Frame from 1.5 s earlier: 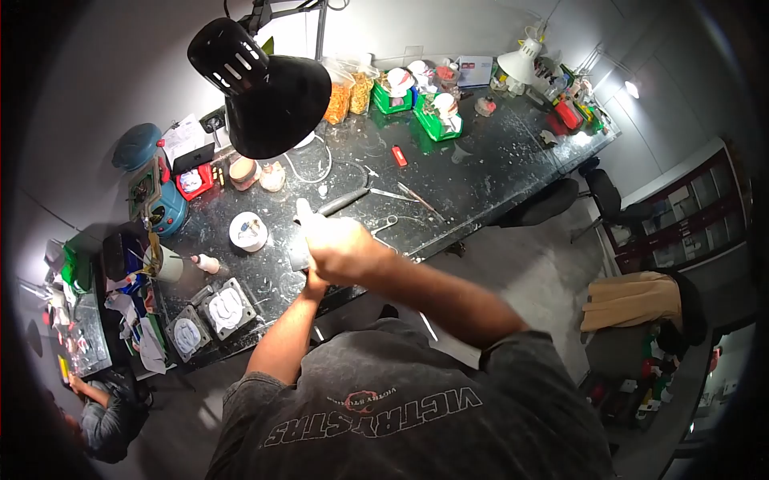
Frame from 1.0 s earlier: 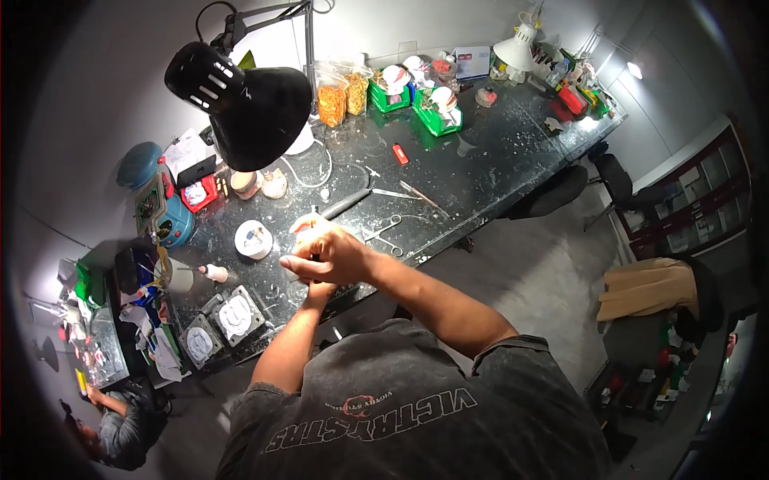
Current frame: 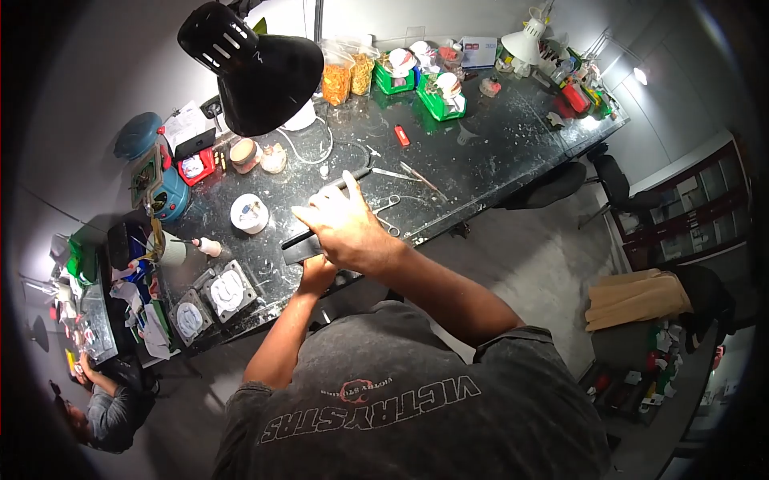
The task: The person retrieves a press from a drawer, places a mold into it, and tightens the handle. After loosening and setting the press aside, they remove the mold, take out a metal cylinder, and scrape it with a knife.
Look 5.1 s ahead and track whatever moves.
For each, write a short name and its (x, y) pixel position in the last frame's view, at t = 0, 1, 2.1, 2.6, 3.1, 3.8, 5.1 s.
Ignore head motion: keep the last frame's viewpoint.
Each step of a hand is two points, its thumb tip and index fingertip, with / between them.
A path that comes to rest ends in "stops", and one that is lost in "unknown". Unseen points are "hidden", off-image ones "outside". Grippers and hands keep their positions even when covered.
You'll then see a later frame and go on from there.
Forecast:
left hand: (338, 246)/(337, 229) (336, 254)/(336, 243) (337, 251)/(332, 245) (334, 253)/(328, 252) (335, 252)/(328, 252) (338, 247)/(326, 239) (343, 255)/(340, 233)
right hand: (321, 230)/(301, 206) (282, 263)/(292, 238) (313, 229)/(311, 230) (322, 232)/(306, 243) (319, 231)/(306, 239) (313, 233)/(284, 214) (330, 250)/(307, 240)

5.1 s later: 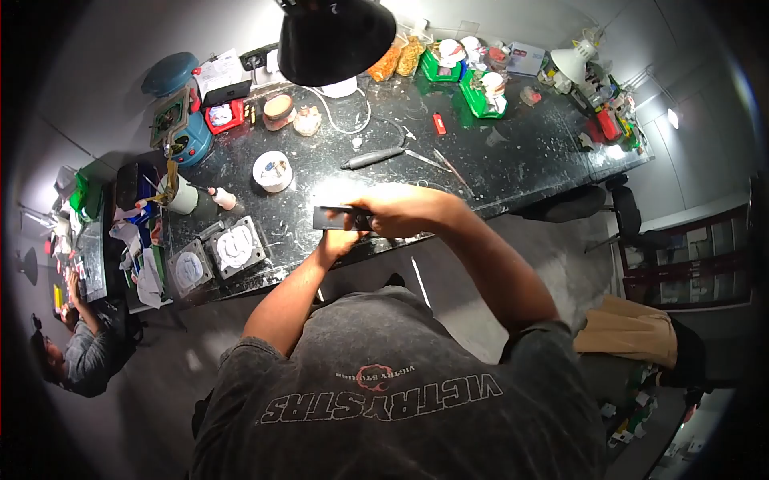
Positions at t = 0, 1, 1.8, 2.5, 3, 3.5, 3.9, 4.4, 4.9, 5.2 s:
left hand: (365, 230)/(365, 207) (370, 221)/(366, 216) (372, 229)/(366, 236) (364, 218)/(368, 214) (368, 220)/(364, 214) stops
right hand: (363, 220)/(339, 206) (360, 199)/(339, 192) (367, 196)/(351, 173) (350, 207)/(383, 208) (354, 217)/(356, 186) (351, 206)/(340, 190) (342, 179)/(381, 190) (345, 189)/(378, 189) (337, 198)/(379, 188) (347, 207)/(335, 188)

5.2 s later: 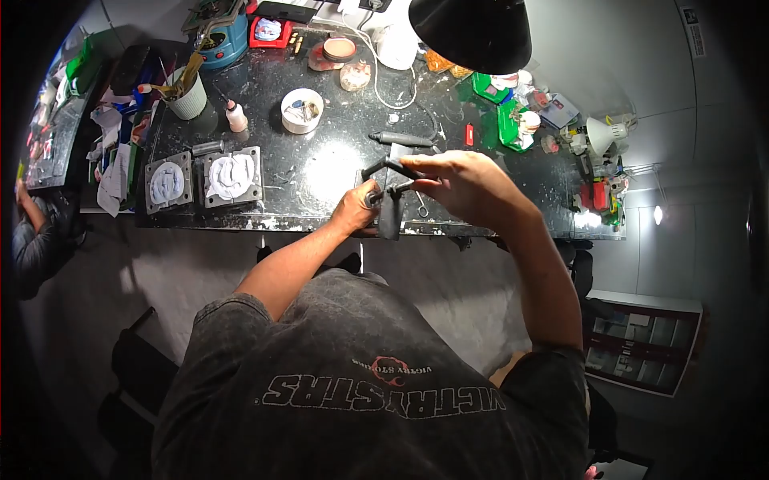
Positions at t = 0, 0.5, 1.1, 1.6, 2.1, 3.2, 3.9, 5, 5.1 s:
left hand: (379, 201)/(377, 192) (376, 200)/(375, 189) (373, 196)/(374, 186) (377, 194)/(379, 181) (353, 222)/(360, 205) (363, 197)/(373, 183) (371, 189)/(376, 186) stops
right hand: (414, 187)/(406, 163) (428, 173)/(417, 147) (422, 180)/(433, 170) (423, 181)/(434, 172) (433, 183)/(407, 173) (433, 172)/(412, 150) (550, 479)/outside (427, 173)/(408, 155) (421, 180)/(420, 157)

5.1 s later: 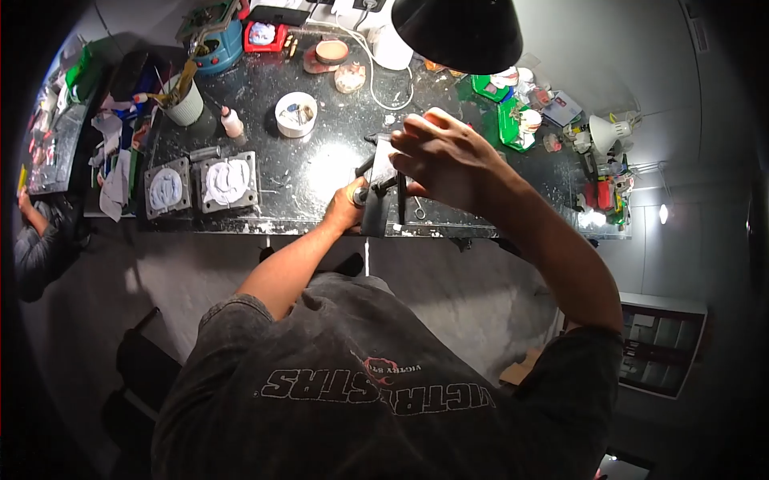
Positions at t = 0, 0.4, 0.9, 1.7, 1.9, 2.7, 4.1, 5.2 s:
black metal screw press with T-handle: (377, 188) (382, 193) (431, 260) (346, 327) (299, 345) (239, 312) (207, 396) (182, 308)
left hand: (371, 195)/(366, 190) (372, 198)/(372, 192) (390, 257)/(385, 260) (320, 323)/(312, 323) (285, 338)/(277, 337) (213, 305)/(208, 302) (212, 376)/(210, 369) (181, 309)/(175, 299)
right hand: (407, 186)/(406, 162) (393, 178)/(421, 204) (497, 251)/(493, 267) (432, 369)/(425, 339) (348, 352)/(351, 338) (275, 293)/(286, 289) (212, 450)/(195, 417) (190, 347)/(220, 328)

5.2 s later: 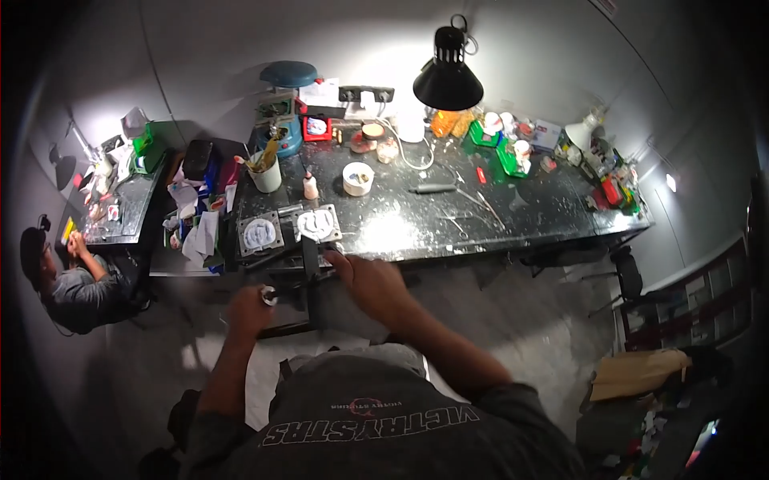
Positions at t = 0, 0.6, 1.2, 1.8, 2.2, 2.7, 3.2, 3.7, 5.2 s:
black metal screw press with T-handle: (298, 284) (332, 320) (331, 352) (329, 321) (338, 336) (333, 349) (334, 337) (342, 323) (322, 318)
left hand: (283, 309)/(277, 303) (316, 327)/(323, 322) (328, 357)/(326, 352) (315, 333)/(309, 330) (322, 354)/(323, 348) (325, 355)/(325, 353) (346, 365)/(342, 359) (327, 343)/(318, 342) (306, 345)/(298, 347)
right hand: (326, 269)/(345, 271) (358, 321)/(349, 268) (383, 370)/(338, 327) (348, 287)/(342, 265) (361, 315)/(364, 278) (382, 343)/(330, 285) (349, 315)/(356, 277) (343, 319)/(365, 279) (337, 266)/(350, 284)

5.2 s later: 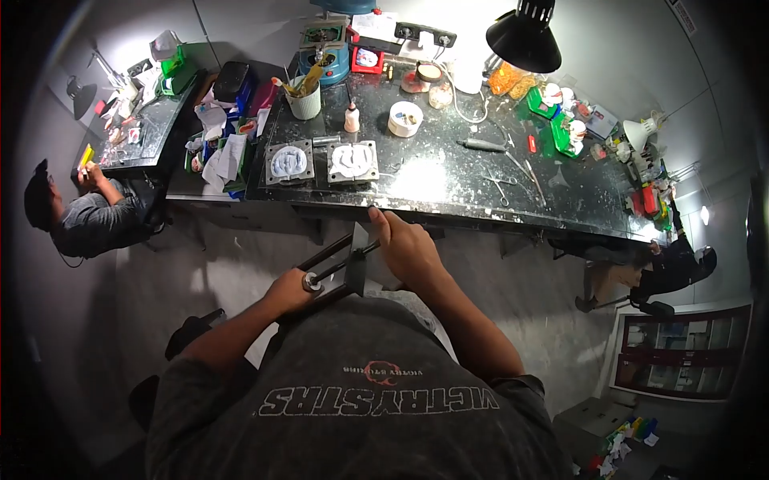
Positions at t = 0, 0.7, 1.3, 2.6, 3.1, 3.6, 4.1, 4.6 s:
black metal screw press with T-handle: (345, 264) (348, 280) (360, 280) (365, 286) (356, 280) (336, 281) (354, 278) (353, 272)
left hand: (321, 289)/(312, 290) (338, 301)/(332, 299) (330, 300)/(319, 297) (327, 309)/(329, 304) (337, 297)/(332, 291) (316, 300)/(312, 291) (326, 297)/(321, 287) (335, 293)/(326, 287)
right hand: (374, 212)/(384, 233) (351, 248)/(377, 251) (403, 269)/(390, 264) (410, 241)/(385, 223) (433, 260)/(414, 252) (375, 257)/(372, 253) (399, 256)/(401, 247) (412, 251)/(409, 229)

